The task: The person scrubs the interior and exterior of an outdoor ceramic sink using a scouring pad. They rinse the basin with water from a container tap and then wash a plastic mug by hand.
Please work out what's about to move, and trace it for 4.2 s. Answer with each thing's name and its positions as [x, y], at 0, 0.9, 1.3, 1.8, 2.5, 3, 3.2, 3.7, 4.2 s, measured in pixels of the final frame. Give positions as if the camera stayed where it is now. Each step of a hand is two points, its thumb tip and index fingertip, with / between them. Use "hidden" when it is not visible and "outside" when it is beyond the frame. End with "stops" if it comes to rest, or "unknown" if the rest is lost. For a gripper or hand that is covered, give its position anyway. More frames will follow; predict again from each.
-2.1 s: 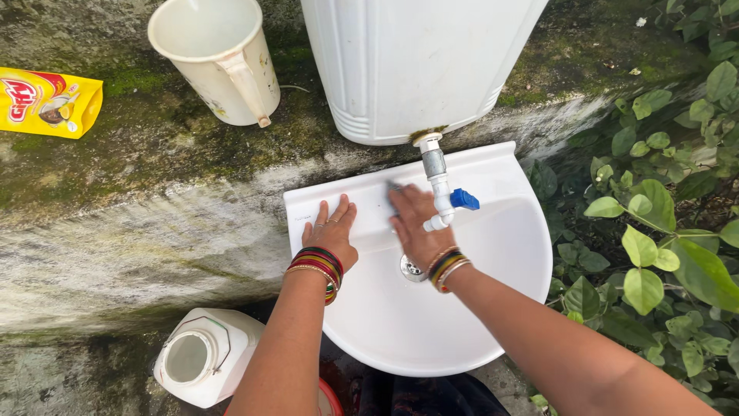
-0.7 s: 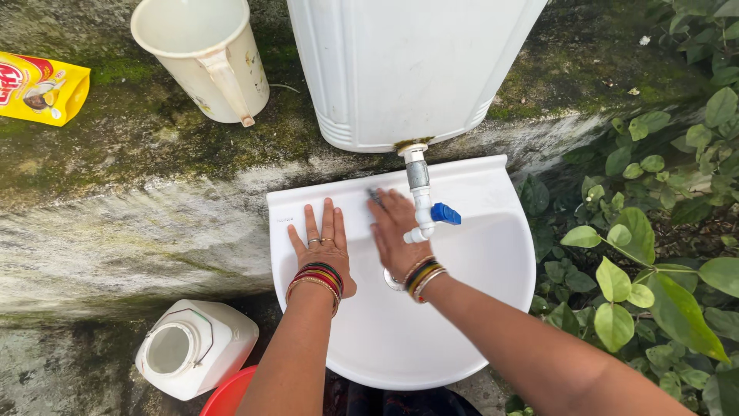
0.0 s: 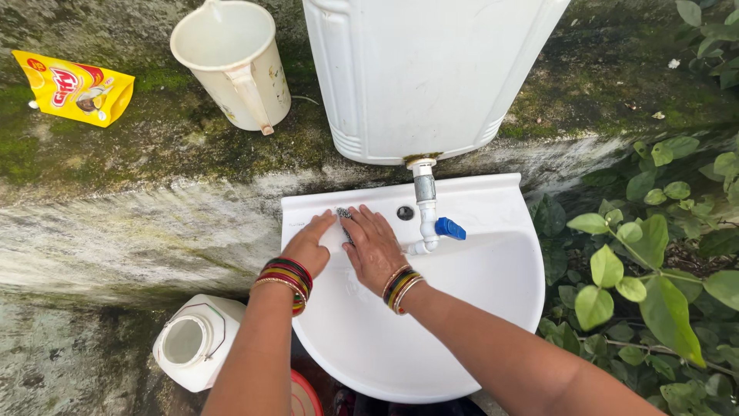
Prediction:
steel wool scouring pad: [345, 220] [274, 339] [296, 207] [436, 184] [368, 201] [372, 205] [348, 213] [375, 206] hidden
left hand: [319, 249]/[334, 212] [266, 231]/[276, 216] [276, 218]/[286, 204] [336, 264]/[338, 211] [322, 270]/[337, 212] [323, 277]/[334, 215] [321, 276]/[334, 214] [326, 281]/[336, 215] [328, 282]/[337, 214]
right hand: [348, 245]/[347, 218] [297, 338]/[277, 336] [300, 249]/[292, 228] [423, 215]/[429, 197] [378, 240]/[374, 214] [374, 237]/[374, 210] [364, 243]/[355, 218] [375, 243]/[376, 217] [406, 234]/[408, 206]

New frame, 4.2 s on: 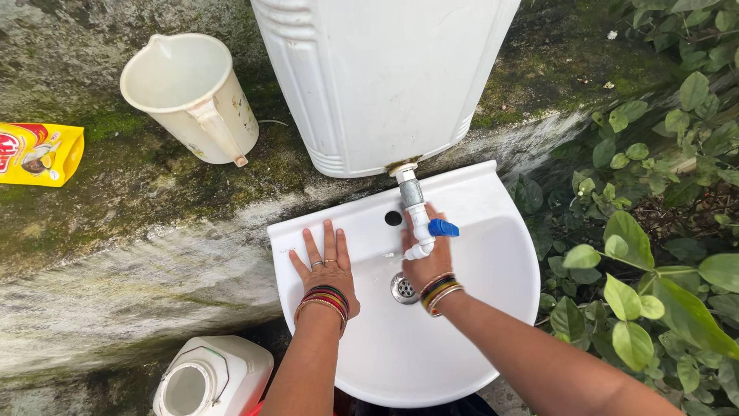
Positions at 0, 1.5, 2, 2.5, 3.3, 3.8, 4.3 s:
steel wool scouring pad: hidden [394, 218] [356, 237] [469, 251] [429, 299] [462, 288] [388, 336]
left hand: [337, 301]/[334, 231] [342, 310]/[343, 254] [354, 319]/[342, 261] [361, 322]/[353, 285] [378, 306]/[358, 279] [362, 307]/[349, 282] [361, 308]/[352, 284]
right hand: [407, 240]/[404, 212] [389, 239]/[389, 220] [373, 267]/[359, 249] [462, 294]/[462, 259] [419, 335]/[423, 300] [458, 329]/[451, 297] [398, 359]/[388, 330]

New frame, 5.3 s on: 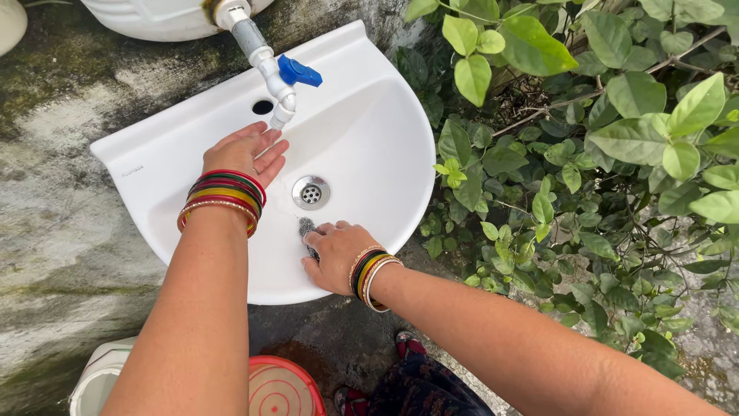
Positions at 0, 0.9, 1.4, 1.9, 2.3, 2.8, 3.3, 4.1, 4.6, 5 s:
steel wool scouring pad: [308, 233] [319, 221] [293, 170] [320, 173] [340, 174] [338, 173] [321, 244] [316, 192] [304, 282] [334, 204]
left hand: [254, 134]/[264, 126] [266, 139]/[271, 140] [253, 169]/[255, 173] [243, 177]/[246, 195] [231, 222]/[229, 213] [245, 222]/[242, 217] [252, 218]/[245, 220] [254, 221]/[250, 217] [258, 226]/[255, 222] [265, 224]/[259, 222]
right hand: [307, 262]/[312, 239] [317, 210]/[315, 208] [291, 146]/[292, 150] [219, 294]/[217, 270] [350, 210]/[340, 173] [349, 206]/[336, 168] [332, 274]/[317, 252] [349, 192]/[324, 171] [251, 303]/[239, 274] [344, 199]/[329, 200]

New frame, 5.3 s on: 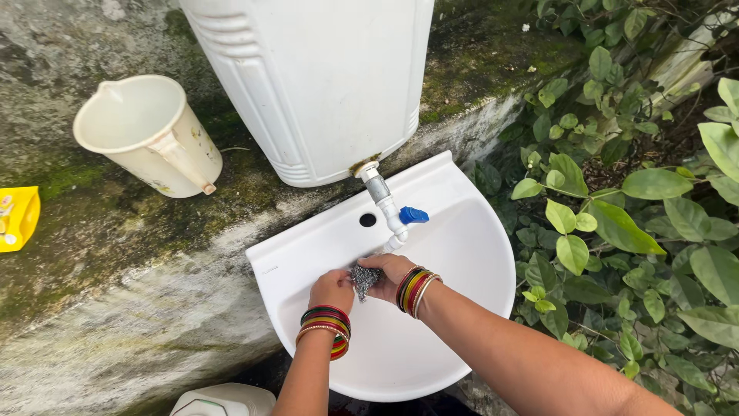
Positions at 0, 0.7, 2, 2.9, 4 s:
steel wool scouring pad: [364, 280] [402, 206] [420, 176] [300, 367] [364, 292]
left hand: [347, 278]/[349, 276] [367, 264]/[342, 230] [347, 243]/[339, 228] [261, 250]/[279, 256] [298, 272]/[293, 264]
right hand: [365, 258]/[363, 262] [408, 220]/[394, 199] [416, 199]/[419, 177] [338, 367]/[312, 361] [343, 333]/[338, 294]

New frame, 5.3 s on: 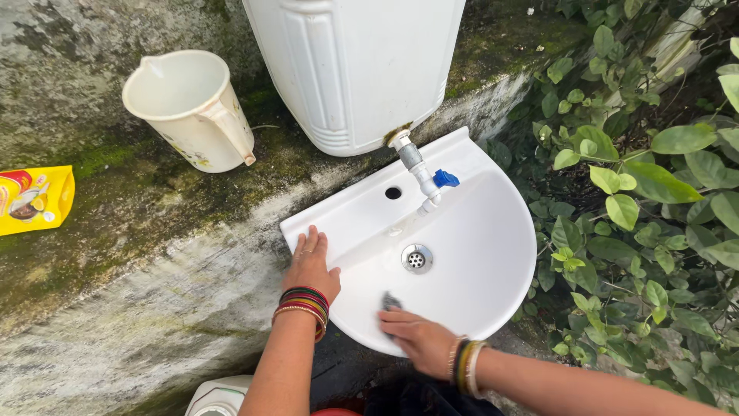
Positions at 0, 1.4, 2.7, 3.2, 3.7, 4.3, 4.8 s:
steel wool scouring pad: [391, 305] [419, 239] [273, 178] [198, 156] [231, 197] [352, 294] [460, 345]
cream plastic mug: [191, 110] [191, 110] [191, 110] [172, 73] [183, 87] [278, 171] [399, 243]
left hand: [335, 271]/[320, 233] [398, 219]/[393, 222] [231, 109]/[232, 128] [148, 88]/[127, 98] [179, 120]/[144, 113] [266, 218]/[226, 202] [389, 278]/[351, 270]
right hand: [399, 340]/[385, 324] [408, 222]/[403, 225] [257, 135]/[252, 143] [145, 94]/[169, 56] [193, 136]/[203, 120] [307, 243]/[309, 220] [418, 299]/[415, 288]

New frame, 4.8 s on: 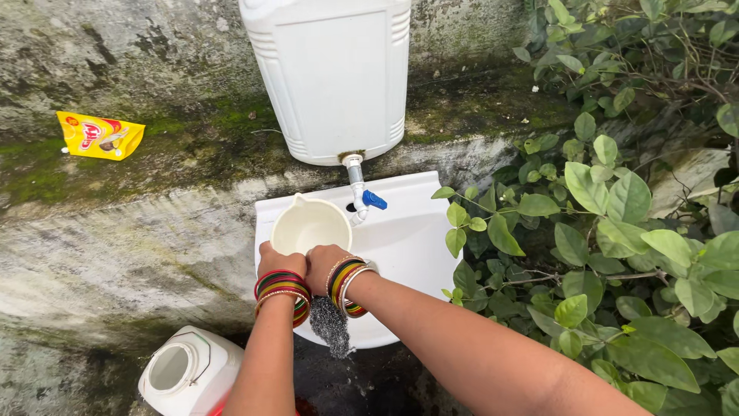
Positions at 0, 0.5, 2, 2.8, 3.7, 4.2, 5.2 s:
steel wool scouring pad: [330, 326] [367, 316] [355, 253] [304, 206] stops
cream plastic mug: [312, 233] [333, 255] [350, 267] [351, 256] stops
left hand: [294, 257]/[273, 245] [315, 272]/[319, 263] [337, 229]/[342, 228] [292, 209]/[292, 193] [322, 231]/[326, 230] [322, 229]/[335, 216] [338, 230]/[338, 213]
right hand: [301, 274]/[310, 269] [338, 301]/[341, 284] [353, 237]/[353, 241] [352, 292]/[352, 282] [331, 290]/[331, 273] [374, 221]/[364, 199] [382, 206]/[393, 178]

